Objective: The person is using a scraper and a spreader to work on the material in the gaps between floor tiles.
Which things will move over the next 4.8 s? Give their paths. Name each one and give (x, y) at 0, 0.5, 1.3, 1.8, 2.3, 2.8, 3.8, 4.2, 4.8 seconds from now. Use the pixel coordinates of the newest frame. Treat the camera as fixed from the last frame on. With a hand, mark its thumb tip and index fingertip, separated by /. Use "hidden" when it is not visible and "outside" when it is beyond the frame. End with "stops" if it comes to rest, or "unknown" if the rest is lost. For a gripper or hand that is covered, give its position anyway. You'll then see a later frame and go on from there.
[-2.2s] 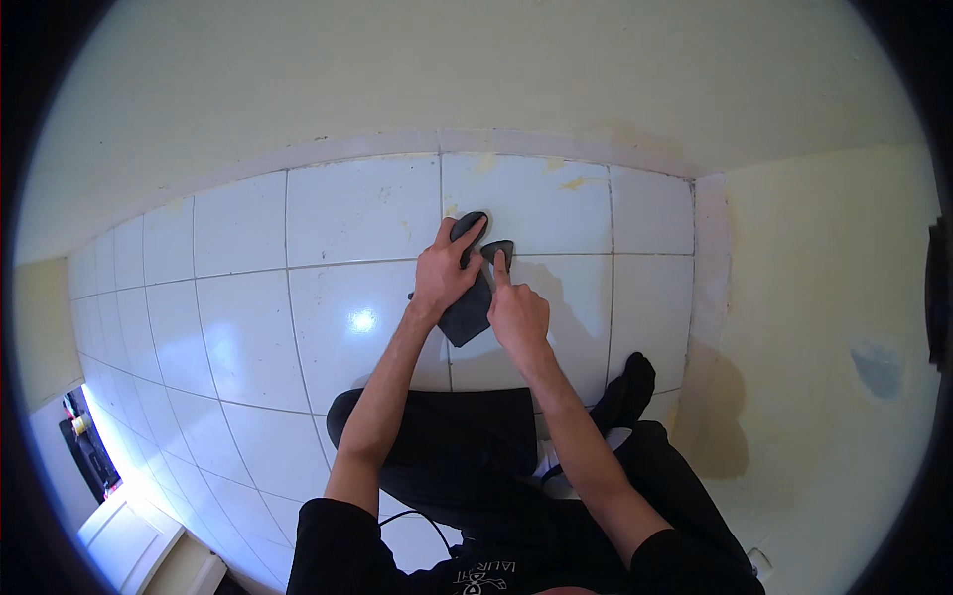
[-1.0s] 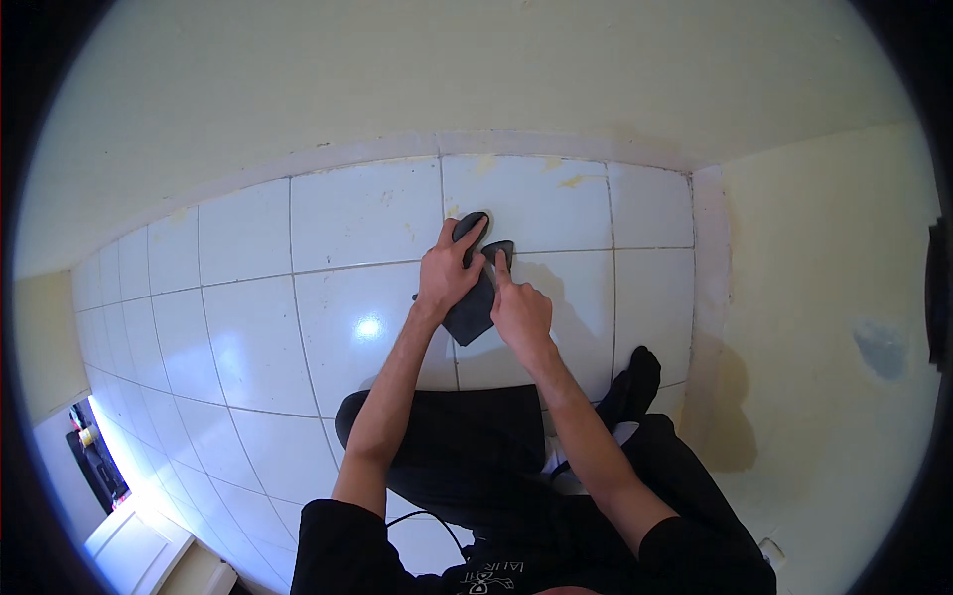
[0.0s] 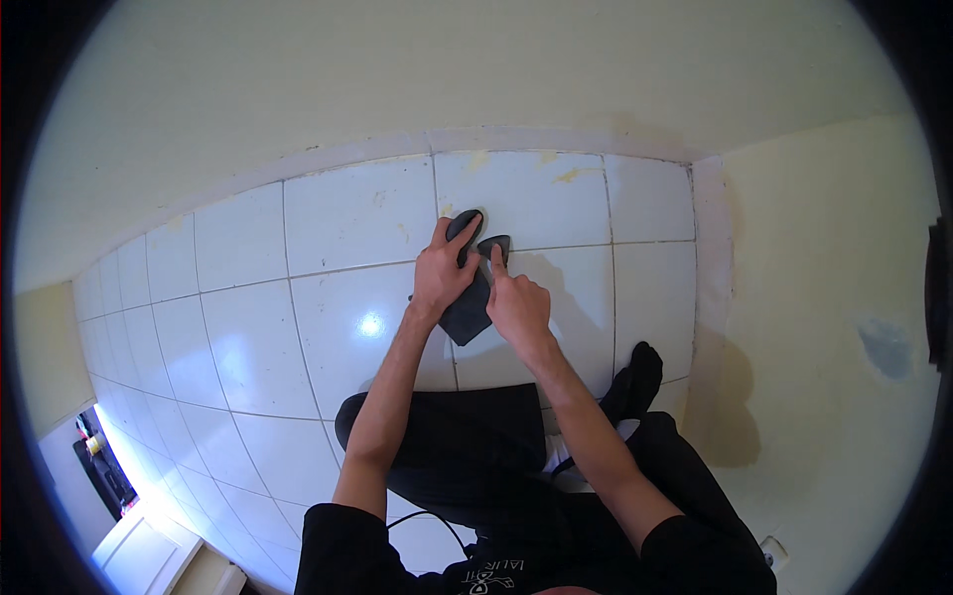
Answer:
dark gray cloth: (466, 295) (465, 295) (451, 311) stops
left hand: (472, 253)/(478, 218) (472, 252)/(478, 222) (467, 281)/(471, 280) (466, 280)/(472, 278) unknown

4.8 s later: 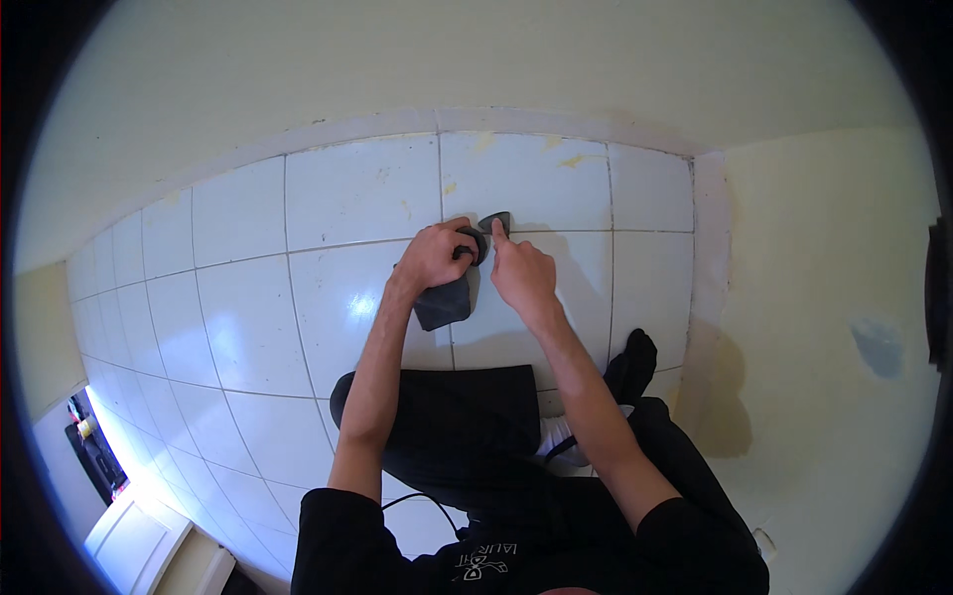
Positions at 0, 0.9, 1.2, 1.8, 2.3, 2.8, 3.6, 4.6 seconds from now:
metal scraper with triangular blade: (496, 228) (510, 230) (513, 226) stops
right hand: (498, 253)/(497, 221) (513, 258)/(511, 226) (514, 258)/(514, 226) (517, 257)/(516, 224) (516, 259)/(517, 226) (514, 259)/(517, 222) (517, 264)/(520, 228) (520, 252)/(520, 222)

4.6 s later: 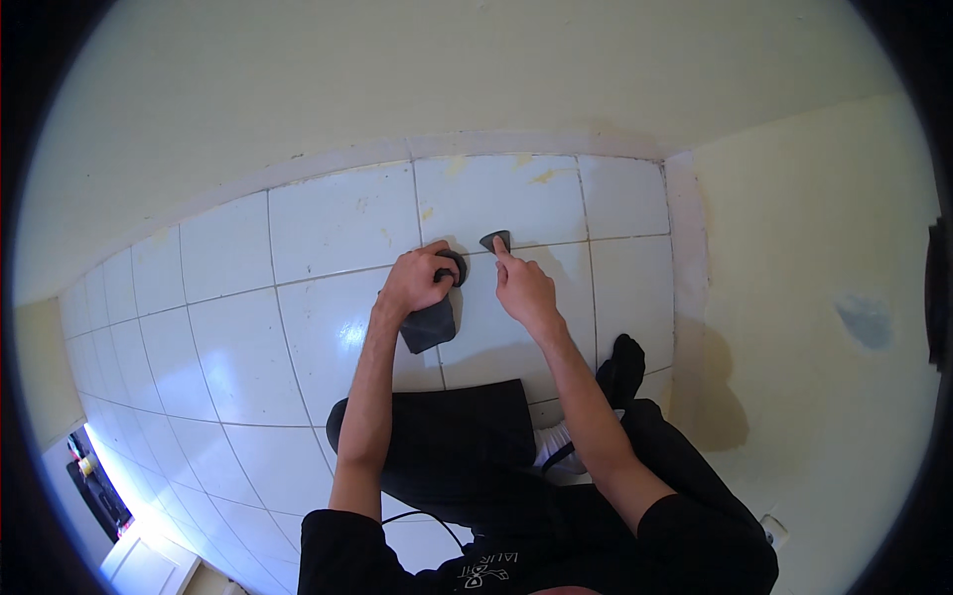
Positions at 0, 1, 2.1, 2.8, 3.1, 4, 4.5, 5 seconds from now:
metal scraper with triangular blade: (497, 245) (504, 257) (498, 254) (489, 255) (481, 253) (478, 251) (506, 238) (556, 246)
dark gray cloth: (432, 308) (433, 308) (432, 309) (432, 311) (430, 309) (429, 310) (430, 311) (469, 289)
left hand: (446, 281)/(452, 279) (448, 279)/(453, 278) (447, 279)/(453, 279) (447, 281)/(453, 279) (445, 284)/(449, 282) (446, 284)/(450, 282) (446, 283)/(451, 282) (519, 271)/(538, 243)
right hand: (500, 271)/(498, 242) (502, 282)/(503, 252) (499, 281)/(498, 248) (491, 281)/(488, 251) (483, 283)/(482, 253) (485, 277)/(484, 249) (509, 263)/(508, 238) (547, 270)/(554, 240)

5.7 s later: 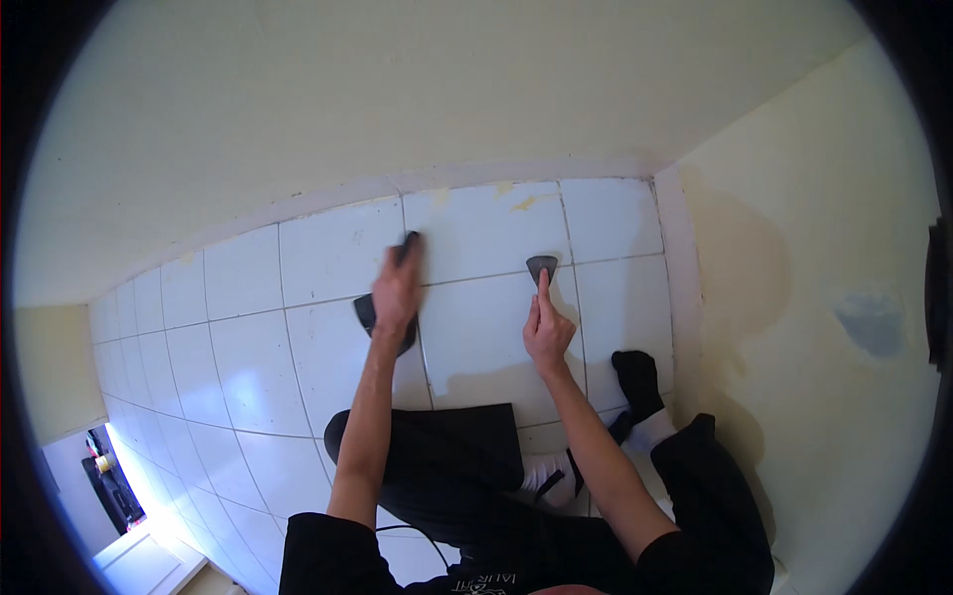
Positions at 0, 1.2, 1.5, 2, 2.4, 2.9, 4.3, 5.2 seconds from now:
metal scraper with triangular blade: (543, 274) (532, 277) (510, 259) (526, 257) (520, 247) (523, 245) (505, 260) (505, 261)
dark gray cloth: (392, 302) (407, 283) (410, 299) (413, 289) (410, 289) (409, 288) hidden (410, 289)
left hand: (412, 274)/(420, 242) (429, 242)/(430, 212) (432, 269)/(431, 231) (440, 260)/(446, 227) stops
right hand: (533, 298)/(545, 270) (535, 304)/(538, 272) (522, 290)/(515, 251) (543, 290)/(526, 255) (534, 278)/(522, 245) (532, 278)/(526, 240) (510, 295)/(511, 261) (511, 298)/(512, 259)

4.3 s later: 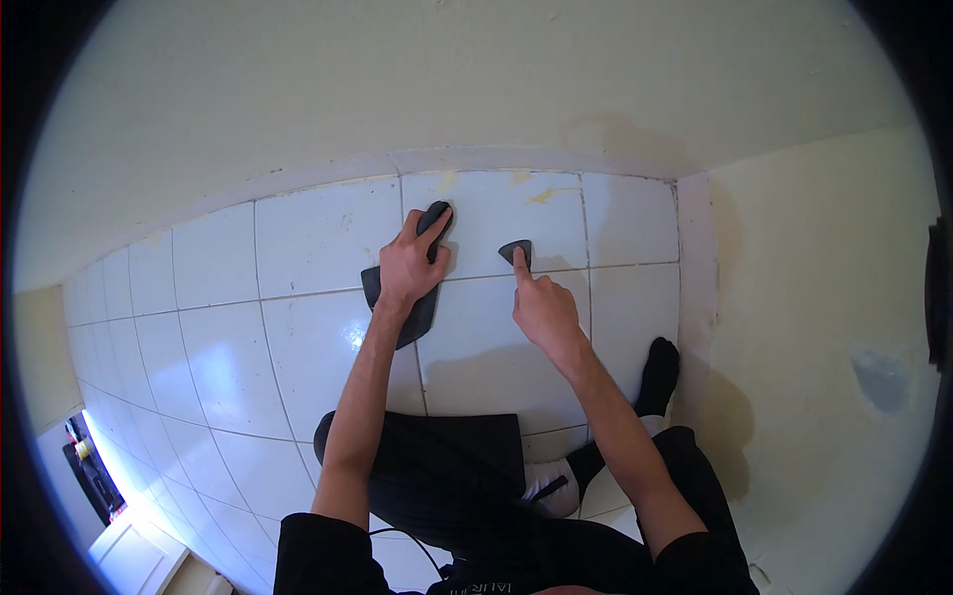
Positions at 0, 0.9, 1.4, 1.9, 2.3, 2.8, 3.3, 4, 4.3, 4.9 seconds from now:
metal scraper with triangular blade: (517, 256) (517, 257) (542, 257) (567, 253) (518, 254) (516, 254) (511, 245) (515, 238) (523, 240) (514, 229)
right hand: (520, 295)/(522, 257) (521, 298)/(524, 255) (539, 288)/(544, 253) (564, 282)/(573, 250) (518, 286)/(516, 252) (518, 277)/(516, 246) (514, 268)/(515, 238) (517, 265)/(520, 238) (522, 261)/(525, 233) (518, 260)/(519, 230)

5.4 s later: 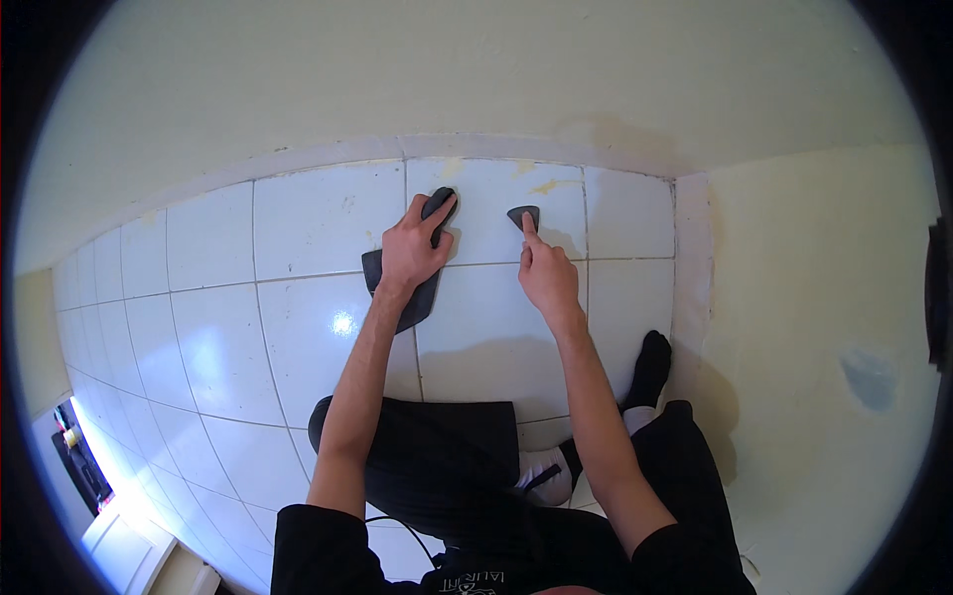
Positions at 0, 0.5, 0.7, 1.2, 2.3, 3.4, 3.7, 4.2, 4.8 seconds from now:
metal scraper with triangular blade: (526, 220) (527, 222) (522, 241) (509, 243) stops
right hand: (525, 253)/(525, 225) (530, 253)/(531, 220) (522, 271)/(526, 236) (505, 265)/(530, 240) (502, 255)/(510, 277) (505, 260)/(513, 280) (503, 255)/(512, 276) stops

